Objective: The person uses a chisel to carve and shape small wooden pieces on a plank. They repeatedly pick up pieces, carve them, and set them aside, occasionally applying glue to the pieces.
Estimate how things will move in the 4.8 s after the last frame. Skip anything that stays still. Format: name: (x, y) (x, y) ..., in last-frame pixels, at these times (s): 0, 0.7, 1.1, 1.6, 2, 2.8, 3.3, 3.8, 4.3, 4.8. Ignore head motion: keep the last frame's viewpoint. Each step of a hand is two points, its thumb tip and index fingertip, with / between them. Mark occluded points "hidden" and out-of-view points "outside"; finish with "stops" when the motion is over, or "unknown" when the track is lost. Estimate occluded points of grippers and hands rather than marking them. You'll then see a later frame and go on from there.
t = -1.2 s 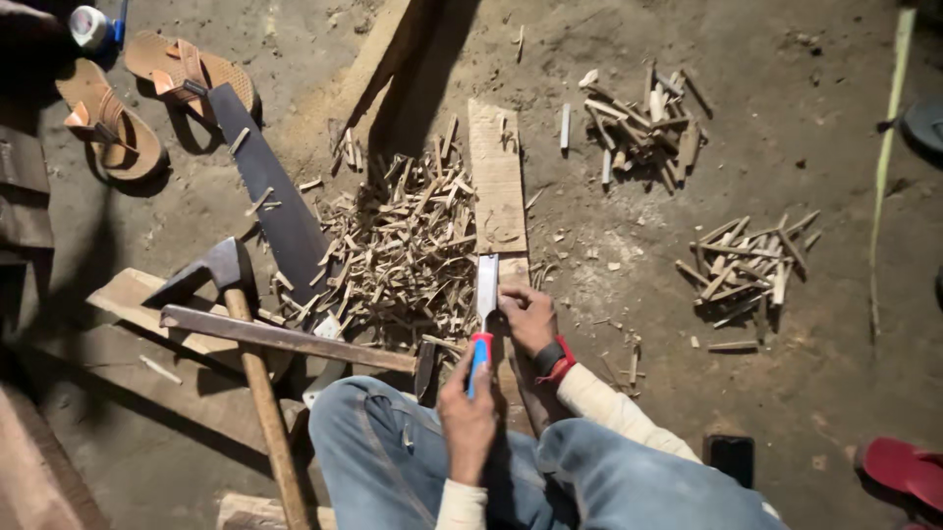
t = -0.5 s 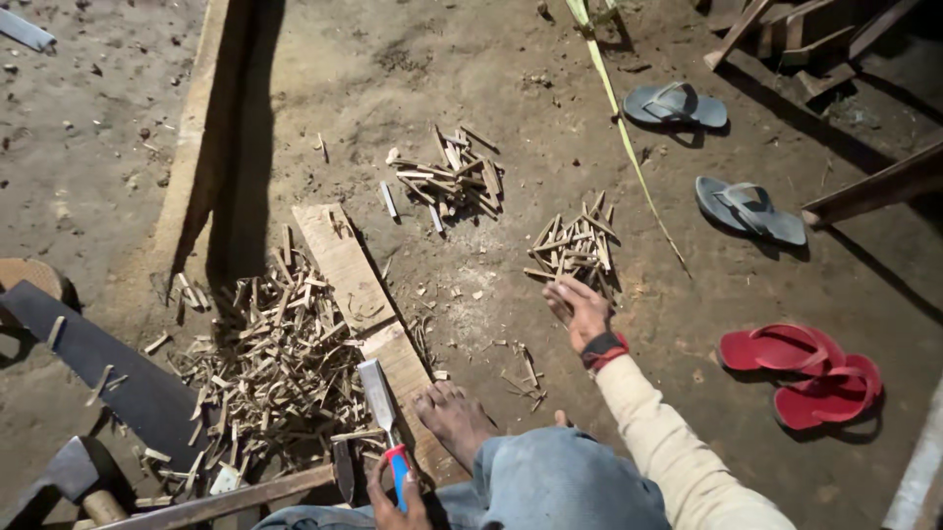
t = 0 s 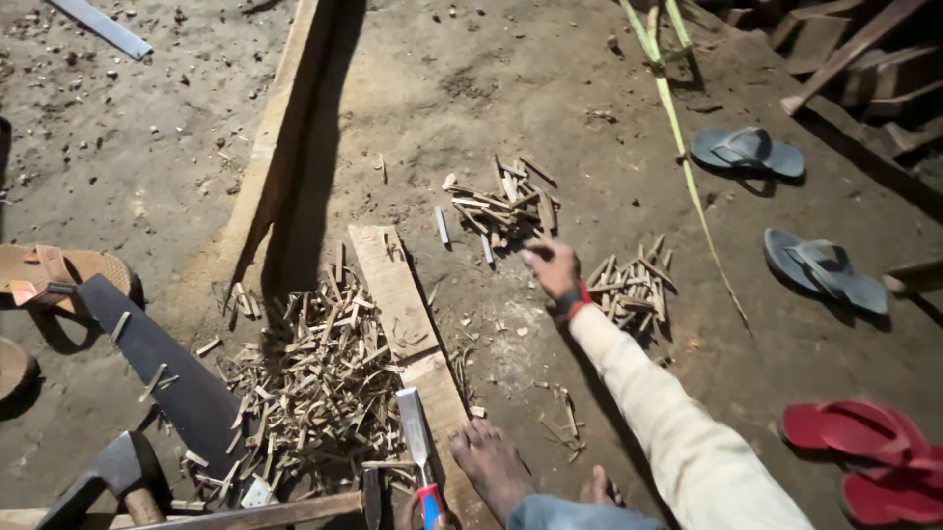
chisel with red and blue handle: (424, 474) (432, 468) (415, 440) (403, 464) (417, 473) (401, 478) (397, 479) (404, 480) (427, 466) (437, 477)
thin wooden peg: hidden (486, 303) (474, 357) (422, 376) (421, 377) (423, 371) (424, 367) (427, 380) (417, 369) (420, 375)
left hand: (433, 483)/(406, 465) (453, 495)/(424, 471) (421, 478)/(408, 451) (424, 516)/(396, 488) (443, 529)/(412, 499) (428, 529)/(397, 502) (425, 526)/(393, 499) (432, 527)/(395, 501) (449, 523)/(423, 491) outside/(430, 505)
right hand: (519, 246)/(522, 236) (489, 314)/(486, 300) (474, 375)/(470, 353) (426, 384)/(422, 371) (431, 388)/(426, 367) (421, 364)/(384, 376) (430, 378)/(426, 360) (431, 396)/(426, 374) (430, 400)/(436, 363) (435, 401)/(439, 365)

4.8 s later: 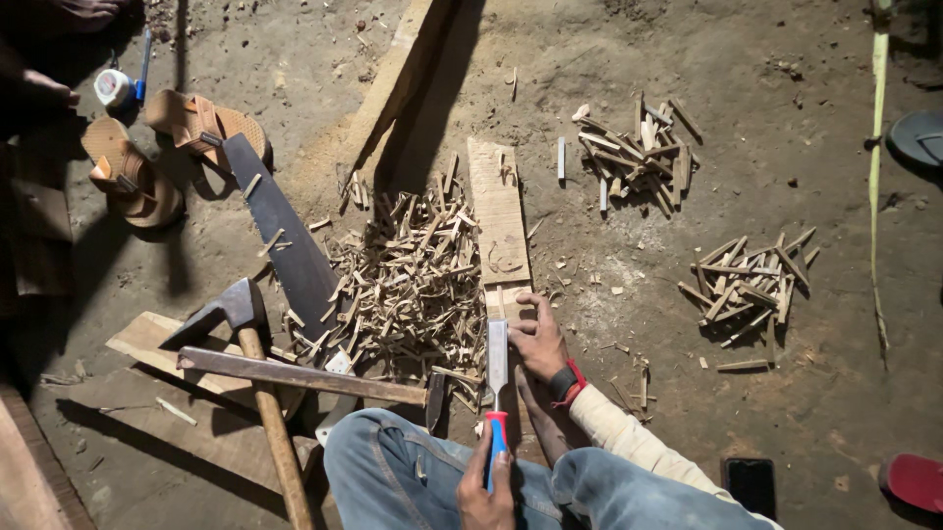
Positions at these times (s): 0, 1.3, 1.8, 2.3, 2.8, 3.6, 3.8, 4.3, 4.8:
chisel with red and blue handle: (497, 400) (496, 365) (499, 368) (499, 379) (499, 387) (496, 356) (485, 385) (494, 359) (482, 380)
left hand: (498, 452)/(485, 422) (502, 409)/(488, 387) (504, 416)/(492, 385) (504, 429)/(492, 400) (502, 440)/(490, 414) (498, 402)/(488, 378) (492, 431)/(481, 405) (491, 401)/(485, 374) (490, 429)/(477, 399)
right hand: (509, 332)/(521, 300) (508, 332)/(535, 285) (510, 322)/(536, 276) (509, 330)/(538, 286) (512, 333)/(538, 290) (513, 329)/(538, 283) (504, 331)/(537, 285) (510, 327)/(518, 301) (515, 328)/(517, 312)

